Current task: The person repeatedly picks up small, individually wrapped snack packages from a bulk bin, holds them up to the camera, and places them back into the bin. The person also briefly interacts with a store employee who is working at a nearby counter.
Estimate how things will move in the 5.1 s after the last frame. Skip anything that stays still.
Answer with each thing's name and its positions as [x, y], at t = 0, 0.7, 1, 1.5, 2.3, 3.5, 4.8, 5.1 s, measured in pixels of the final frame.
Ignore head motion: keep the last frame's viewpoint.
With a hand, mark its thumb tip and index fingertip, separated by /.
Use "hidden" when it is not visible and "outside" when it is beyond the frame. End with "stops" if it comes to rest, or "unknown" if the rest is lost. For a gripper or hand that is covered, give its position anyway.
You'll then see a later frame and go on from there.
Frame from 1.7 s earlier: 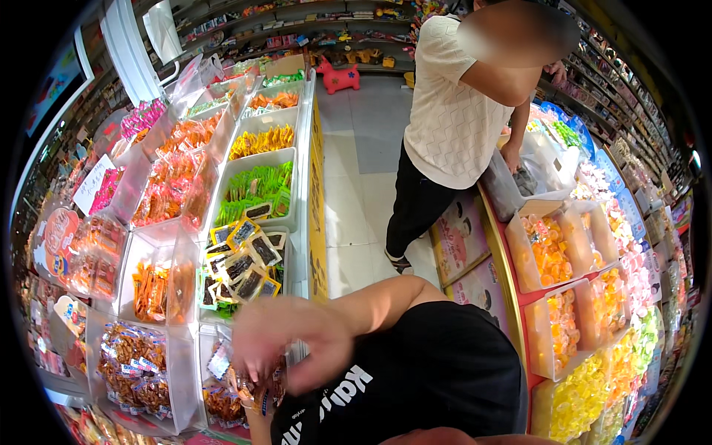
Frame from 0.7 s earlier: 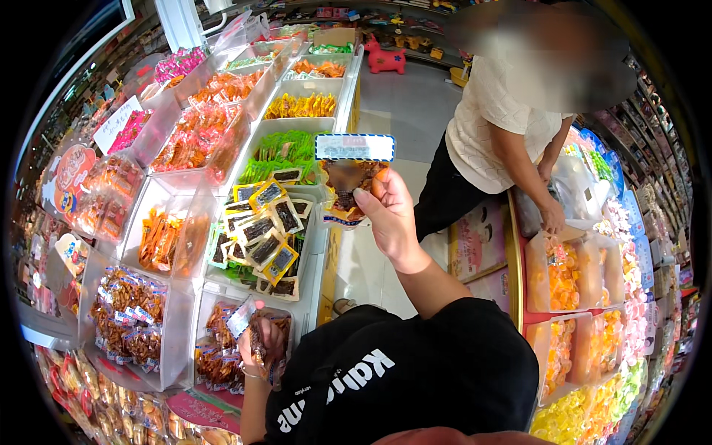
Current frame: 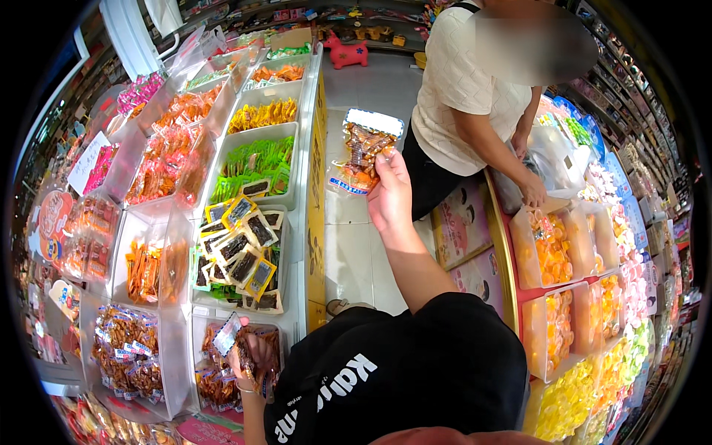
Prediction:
clear brown snack packet with blue-white label: [365, 152] [361, 152] [362, 150] [365, 154] [367, 169] [204, 264] [394, 187] [466, 184]
clear brown snack packet with blue-white label: [239, 345] [241, 345] [241, 343] [239, 338] [247, 338] [254, 409] [238, 360] [256, 353]
left hand: [231, 346]/[248, 356] [232, 340]/[246, 351] [231, 340]/[247, 351] [230, 338]/[246, 314] [239, 336]/[256, 312] [242, 399]/[241, 383] [227, 358]/[243, 340] [248, 346]/[263, 328]
right hand: [381, 155]/[374, 142] [382, 161]/[372, 143] [378, 162]/[372, 146] [386, 162]/[376, 146] [389, 176]/[377, 160] [217, 258]/[201, 249] [403, 186]/[394, 179] [478, 185]/[469, 177]

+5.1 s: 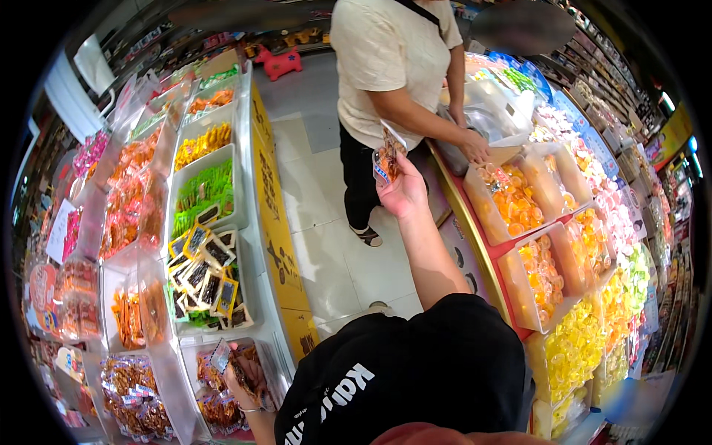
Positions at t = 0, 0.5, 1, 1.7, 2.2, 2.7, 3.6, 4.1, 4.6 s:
clear brown snack packet with blue-white label: [388, 155] [485, 146] [496, 155] [557, 216] [563, 203] [540, 171] [527, 160] stops
clear brown snack packet with blue-white label: [234, 366] [300, 323] [333, 282] [370, 243] [379, 244] [366, 253] [365, 252] [370, 252] [374, 252]
left hand: [225, 361]/[235, 341] [288, 311]/[298, 296] [325, 265]/[334, 260] [375, 224]/[385, 225] [381, 229]/[393, 229] [365, 234]/[376, 233] [364, 233]/[375, 232] [368, 234]/[380, 234] [372, 233]/[384, 234]
right hand: [401, 152]/[390, 147] [480, 137]/[473, 138] [495, 156]/[493, 155] [559, 218]/[554, 217] [571, 214]/[571, 205] [552, 182]/[550, 173] [539, 169]/[537, 162] stops

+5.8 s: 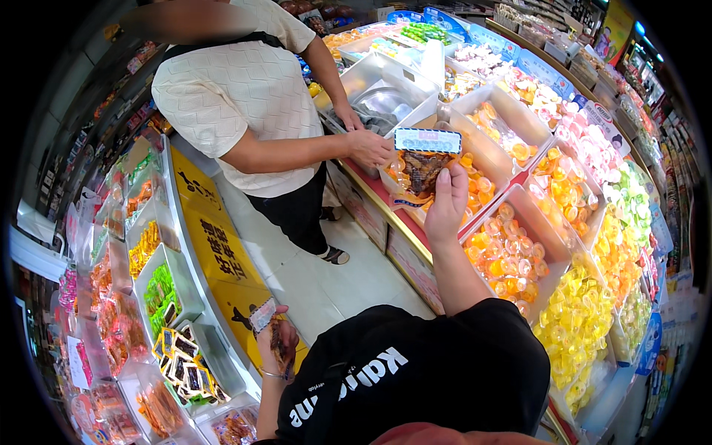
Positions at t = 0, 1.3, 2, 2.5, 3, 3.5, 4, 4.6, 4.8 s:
clear brown snack packet with blue-white label: [425, 166] [429, 172] [467, 186] [454, 182] [451, 177] [521, 230] [516, 228] [499, 215] [496, 217]
clear brown snack packet with blue-white label: [275, 333] [277, 330] [285, 314] [282, 318] [282, 317] [292, 309] [291, 312] stops
left hand: [266, 317]/[283, 310] [271, 313]/[286, 307] [279, 300]/[302, 294] [275, 302]/[297, 298] [275, 301]/[297, 297] [287, 296]/[312, 287] [286, 302]/[311, 289] [280, 305]/[304, 290] [280, 304]/[304, 289]
right hand: [444, 173]/[438, 161] [450, 180]/[444, 169] [483, 196]/[480, 185] [473, 190]/[469, 179] [470, 183]/[465, 173] [527, 232]/[528, 229] [525, 232]/[525, 228] [513, 217]/[508, 211] [511, 220]/[506, 214]

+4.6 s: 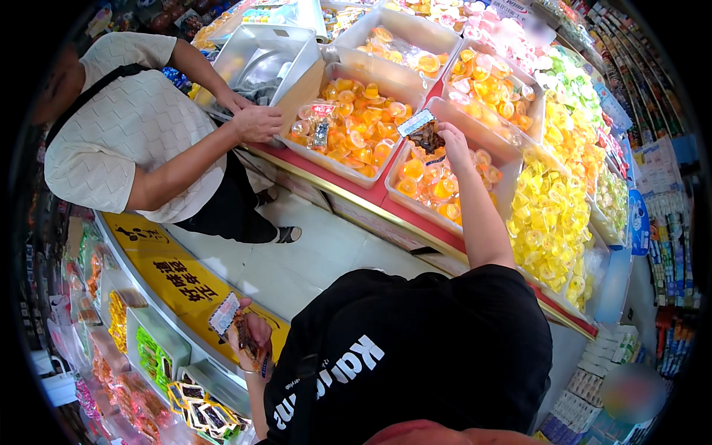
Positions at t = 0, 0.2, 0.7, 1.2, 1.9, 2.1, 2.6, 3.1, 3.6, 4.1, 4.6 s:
clear brown snack packet with blue-white label: [423, 136] [421, 139] [433, 141] [434, 155] stops
clear brown snack packet with blue-white label: [241, 330] [240, 330] [242, 319] [240, 319] [240, 323] [240, 323] [241, 324] [248, 320] [242, 346] [245, 379] [261, 428]
left hand: [230, 326]/[247, 298] [228, 325]/[247, 298] [231, 313]/[250, 289] [229, 314]/[248, 287] [229, 320]/[247, 290] [229, 320]/[247, 290] [228, 325]/[246, 293] [236, 311]/[253, 296] [227, 334]/[241, 322] [229, 376]/[238, 360] [248, 429]/[247, 410]
right hand: [439, 132]/[432, 128] [438, 136]/[430, 132] [449, 141]/[443, 137] [452, 154]/[454, 150] [446, 162]/[445, 160] [446, 163]/[445, 158] [444, 159]/[441, 155] [371, 170]/[366, 167] [311, 198]/[308, 195] [266, 255]/[261, 253] [249, 328]/[246, 324]

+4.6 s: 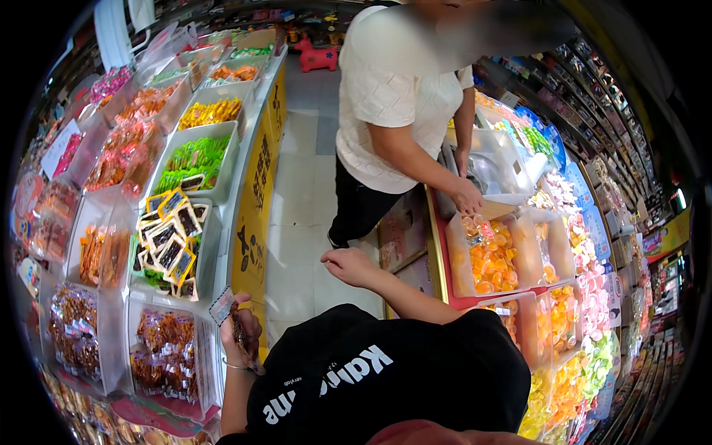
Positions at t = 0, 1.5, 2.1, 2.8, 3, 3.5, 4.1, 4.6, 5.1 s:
clear brown snack packet with blue-white label: [234, 320] [204, 331] [204, 309] [183, 324] [168, 325] [152, 345] [150, 352] [149, 353] [140, 300]
left hand: [226, 307]/[244, 298] [201, 326]/[209, 316] [204, 309]/[211, 301] [187, 322]/[193, 314] [179, 326]/[184, 319] [151, 350]/[155, 344] [143, 363]/[149, 361] [145, 364]/[150, 359] [144, 343]/[144, 335]
right hand: [326, 266]/[324, 261] outside [219, 393]/[216, 395] [198, 376]/[198, 374] [188, 377]/[186, 378] [169, 356]/[161, 339] [167, 364]/[169, 345] [163, 365]/[153, 345] [145, 307]/[137, 290]

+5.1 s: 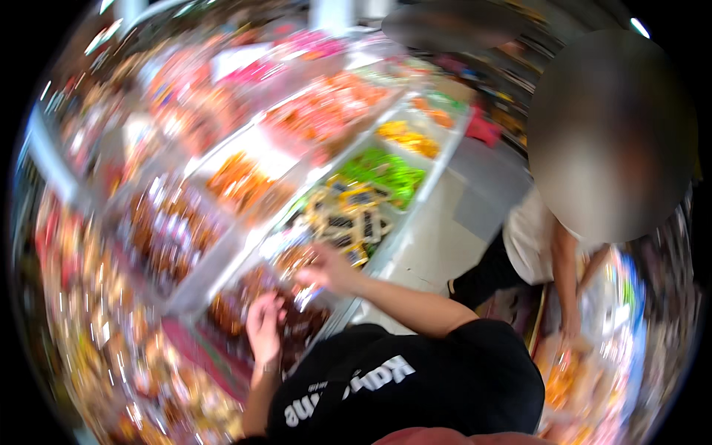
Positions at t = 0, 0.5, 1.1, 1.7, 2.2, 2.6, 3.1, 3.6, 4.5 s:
clear brown snack packet with blue-white label: [298, 267] [305, 264] [319, 269] [320, 267] [317, 265] [316, 263] [293, 279] [293, 279] [245, 341]
left hand: [269, 305]/[272, 298] [292, 279]/[293, 274] [302, 284]/[302, 276] [302, 286]/[301, 278] [301, 289]/[295, 271] [315, 286]/[304, 266] [308, 287]/[310, 279] [306, 288]/[309, 278] [236, 341]/[234, 332]
right hand: [301, 277]/[298, 255] [310, 281]/[315, 261] [320, 286]/[326, 264] [321, 285]/[327, 262] [320, 285]/[326, 261] [323, 284]/[326, 264] [309, 305]/[310, 276] [311, 311]/[310, 278] [255, 344]/[244, 331]

